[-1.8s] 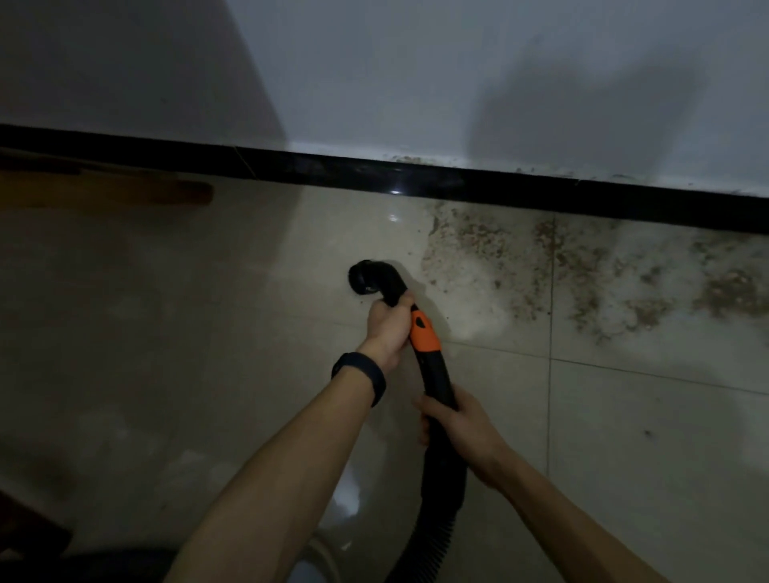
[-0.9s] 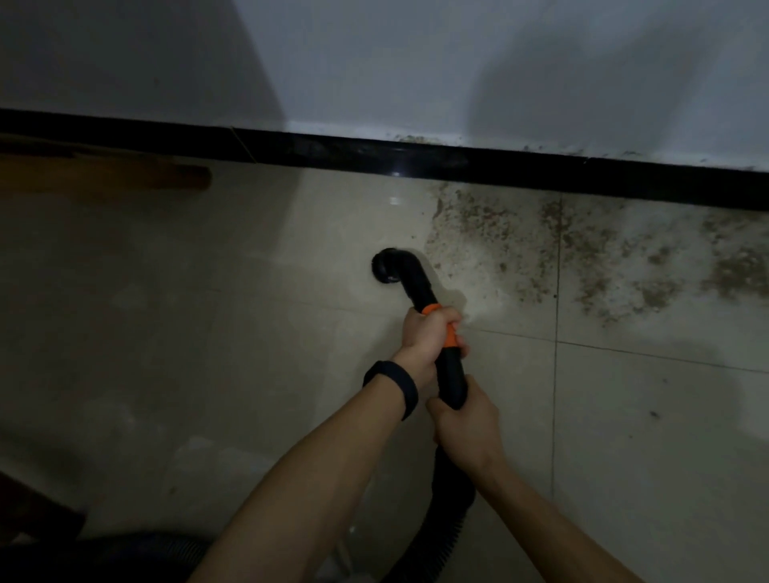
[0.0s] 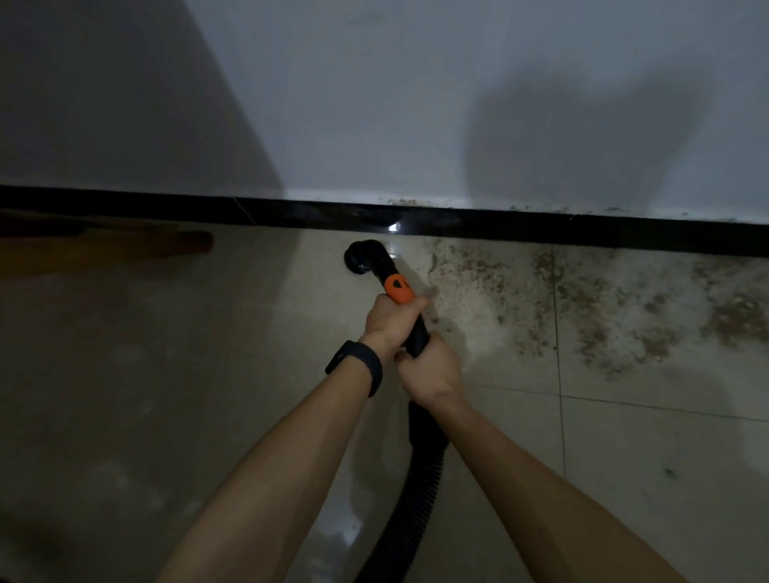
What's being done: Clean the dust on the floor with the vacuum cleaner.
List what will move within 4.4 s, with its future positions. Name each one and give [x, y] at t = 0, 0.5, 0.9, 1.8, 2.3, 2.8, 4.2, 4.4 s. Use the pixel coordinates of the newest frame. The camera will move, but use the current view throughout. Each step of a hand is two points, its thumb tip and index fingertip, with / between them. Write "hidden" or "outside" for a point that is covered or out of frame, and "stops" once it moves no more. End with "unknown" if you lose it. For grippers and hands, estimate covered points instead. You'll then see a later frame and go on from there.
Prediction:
black vacuum hose with orange-trimmed handle and nozzle: [399, 290] [479, 336] [430, 280] [522, 294] [556, 306] [481, 310] [520, 359] [550, 362]
left hand: [426, 294]/[417, 307] [503, 358]/[494, 368] [451, 288]/[450, 304] [546, 319]/[520, 303] [572, 336]/[560, 327] [518, 336]/[485, 328] [548, 388]/[532, 393] [575, 392]/[557, 398]
right hand: [402, 352]/[410, 348] [480, 417]/[486, 412] [437, 349]/[449, 341] [515, 361]/[527, 363] [537, 376]/[546, 376] [471, 379]/[480, 378] [501, 433]/[513, 434] [523, 432]/[534, 431]

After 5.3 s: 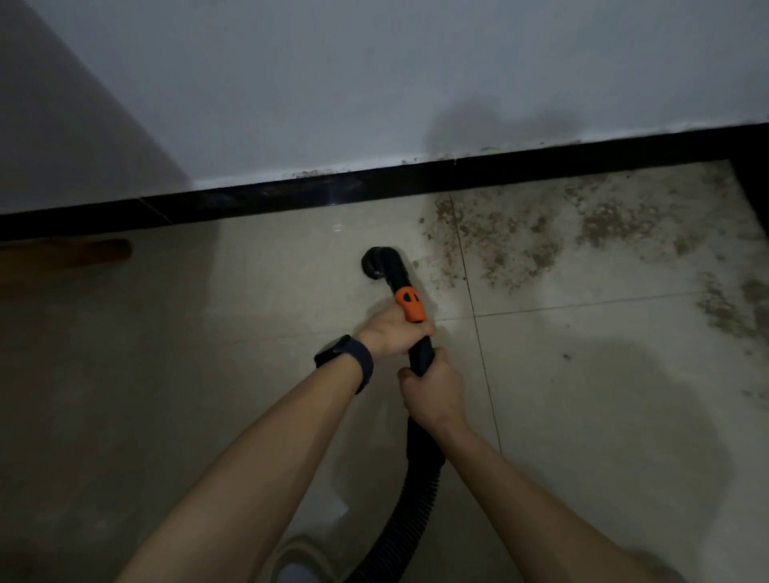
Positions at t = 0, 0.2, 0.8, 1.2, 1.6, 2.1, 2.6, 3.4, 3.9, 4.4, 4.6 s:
black vacuum hose with orange-trimmed handle and nozzle: [411, 304] [450, 306] [422, 324] [382, 339] [360, 347] [437, 338] [488, 279] [446, 347] [423, 376] [472, 432] [449, 414]
left hand: [433, 327]/[424, 333] [471, 327]/[459, 336] [446, 350]/[435, 354] [408, 361]/[400, 367] [383, 369]/[374, 376] [460, 363]/[444, 366] [424, 375]/[431, 408] [483, 575]/[458, 532] outside outside outside
right hand: [407, 372]/[416, 369] [435, 373]/[444, 371] [415, 395]/[423, 387] [371, 423]/[376, 418] [347, 440]/[349, 431] [405, 421]/[408, 417] [445, 341]/[457, 339] [423, 400]/[430, 397] [405, 430]/[412, 423] [449, 491]/[459, 488] [422, 466]/[432, 466]

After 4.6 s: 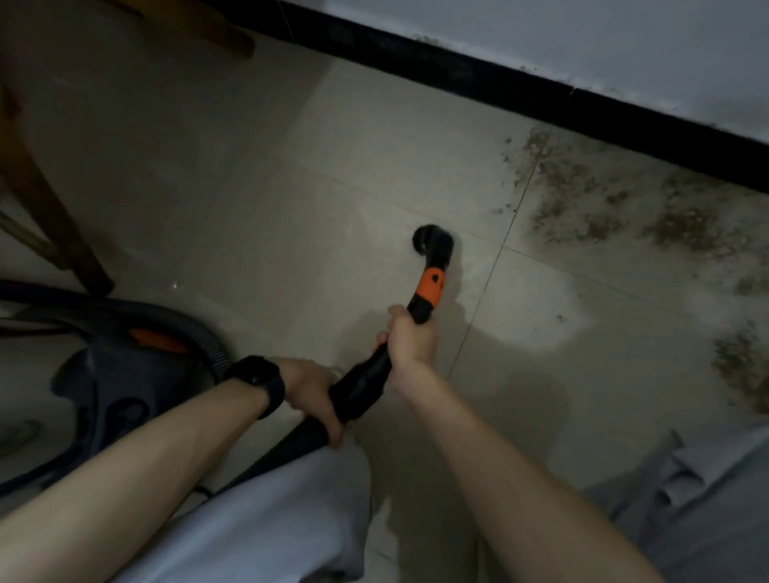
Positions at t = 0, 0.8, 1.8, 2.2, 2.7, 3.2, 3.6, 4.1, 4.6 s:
black vacuum hose with orange-trimmed handle and nozzle: [430, 286] [530, 197] [492, 139] [579, 174] [541, 165] [478, 155] [520, 233] [532, 210] [590, 223]
left hand: [345, 445]/[332, 420] [470, 329]/[465, 296] [432, 260]/[439, 225] [488, 283]/[503, 248] [475, 289]/[486, 248] [374, 251]/[393, 230] [414, 334]/[429, 307] [459, 322]/[462, 272] [480, 308]/[499, 275]
right hand: [390, 314]/[397, 318] [489, 225]/[498, 227] [455, 176]/[465, 182] [531, 203]/[537, 214] [495, 206]/[508, 207] [443, 162]/[442, 172] [484, 246]/[485, 251] [504, 218]/[501, 230] [551, 221]/[551, 228]

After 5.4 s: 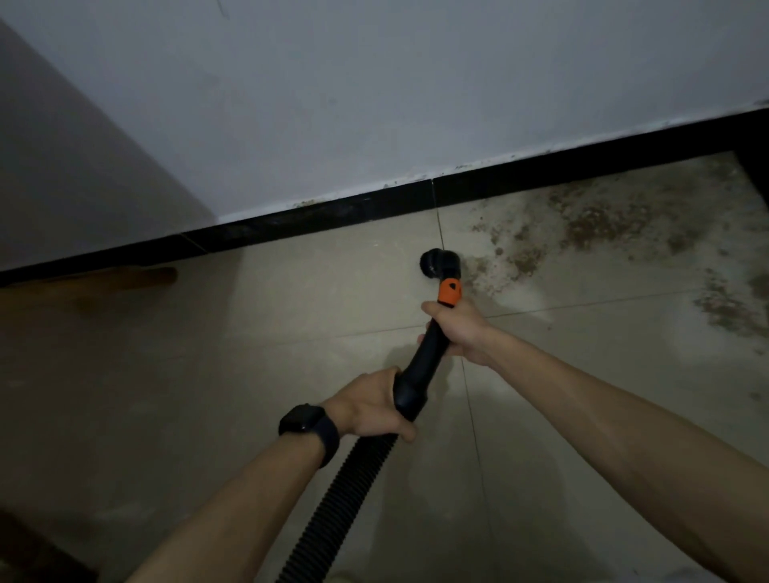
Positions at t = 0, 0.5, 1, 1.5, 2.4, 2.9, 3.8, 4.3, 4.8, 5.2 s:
black vacuum hose with orange-trimmed handle and nozzle: [449, 292] [510, 327] [446, 289] [477, 280] [442, 272] [486, 324] [451, 341] [511, 382] [549, 447] [498, 434]
left hand: [418, 437]/[409, 400] [449, 479]/[444, 435] [432, 439]/[422, 401] [463, 425]/[448, 390] [426, 421]/[429, 398] [436, 480]/[436, 440] [420, 512]/[415, 475] [445, 556]/[446, 517] outside/[459, 567] outside/[419, 581]
right hand: [422, 307]/[432, 311] [481, 337]/[498, 343] [430, 306]/[445, 306] [460, 298]/[469, 303] [418, 287]/[435, 294] [462, 339]/[481, 340] [426, 355]/[449, 359] [478, 393]/[504, 401] [507, 457]/[530, 464] [461, 444]/[486, 453]

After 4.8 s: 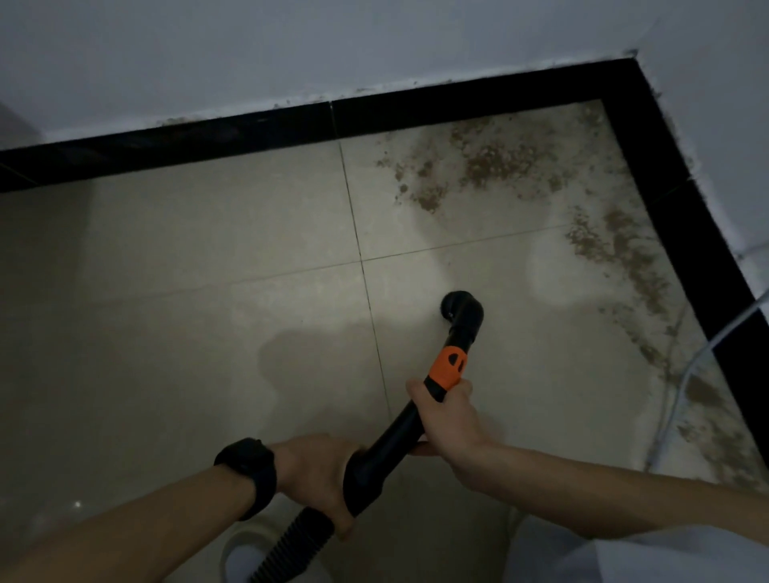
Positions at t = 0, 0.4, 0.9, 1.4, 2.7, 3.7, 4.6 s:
black vacuum hose with orange-trimmed handle and nozzle: [447, 368] [402, 363] [442, 287] [484, 268] [465, 230] [432, 208] [422, 187]
left hand: [356, 527]/[367, 487] [324, 545]/[329, 508] [390, 440]/[384, 408] [416, 403]/[409, 384] [411, 364]/[406, 345] [381, 347]/[371, 321] [372, 321]/[366, 297]
right hand: [410, 383]/[430, 386] [367, 377]/[391, 382] [416, 300]/[431, 307] [458, 280]/[471, 291] [444, 244]/[458, 255] [408, 224]/[424, 235] [386, 213]/[400, 226]

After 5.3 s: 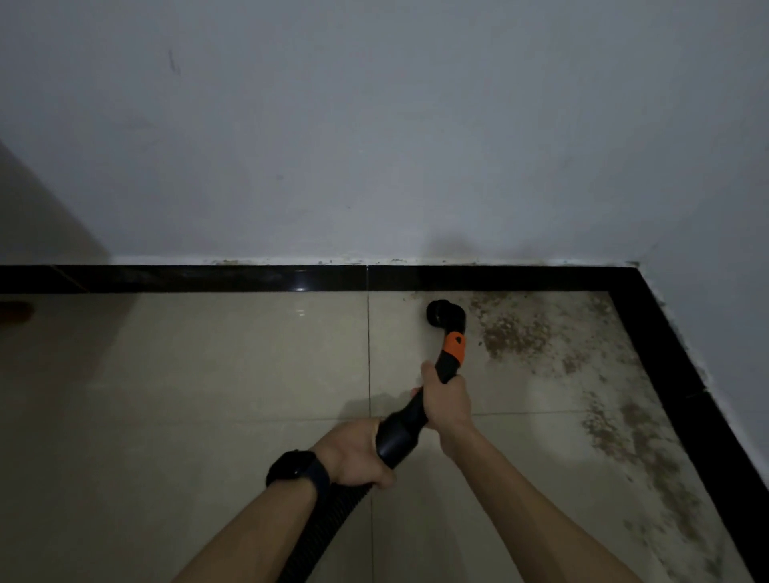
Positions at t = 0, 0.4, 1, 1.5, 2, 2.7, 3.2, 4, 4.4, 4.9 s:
black vacuum hose with orange-trimmed handle and nozzle: [454, 346] [426, 332] [389, 336] [347, 331] [446, 338] [445, 329] [393, 332] [537, 350] [520, 354] [526, 372]
left hand: [389, 484]/[393, 455] [367, 463]/[364, 430] [304, 449]/[298, 415] [299, 476]/[287, 437] [387, 466]/[380, 422] [359, 435]/[361, 399] [314, 450]/[303, 435] [465, 467]/[454, 442] [430, 453]/[421, 427] [457, 503]/[448, 487]
right hand: [425, 364]/[430, 378] [390, 360]/[402, 377] [339, 370]/[345, 381] [316, 371]/[333, 381] [420, 371]/[429, 384] [405, 353]/[410, 368] [351, 363]/[362, 374] [502, 378]/[501, 391] [480, 377]/[488, 392] [488, 399]/[490, 411]

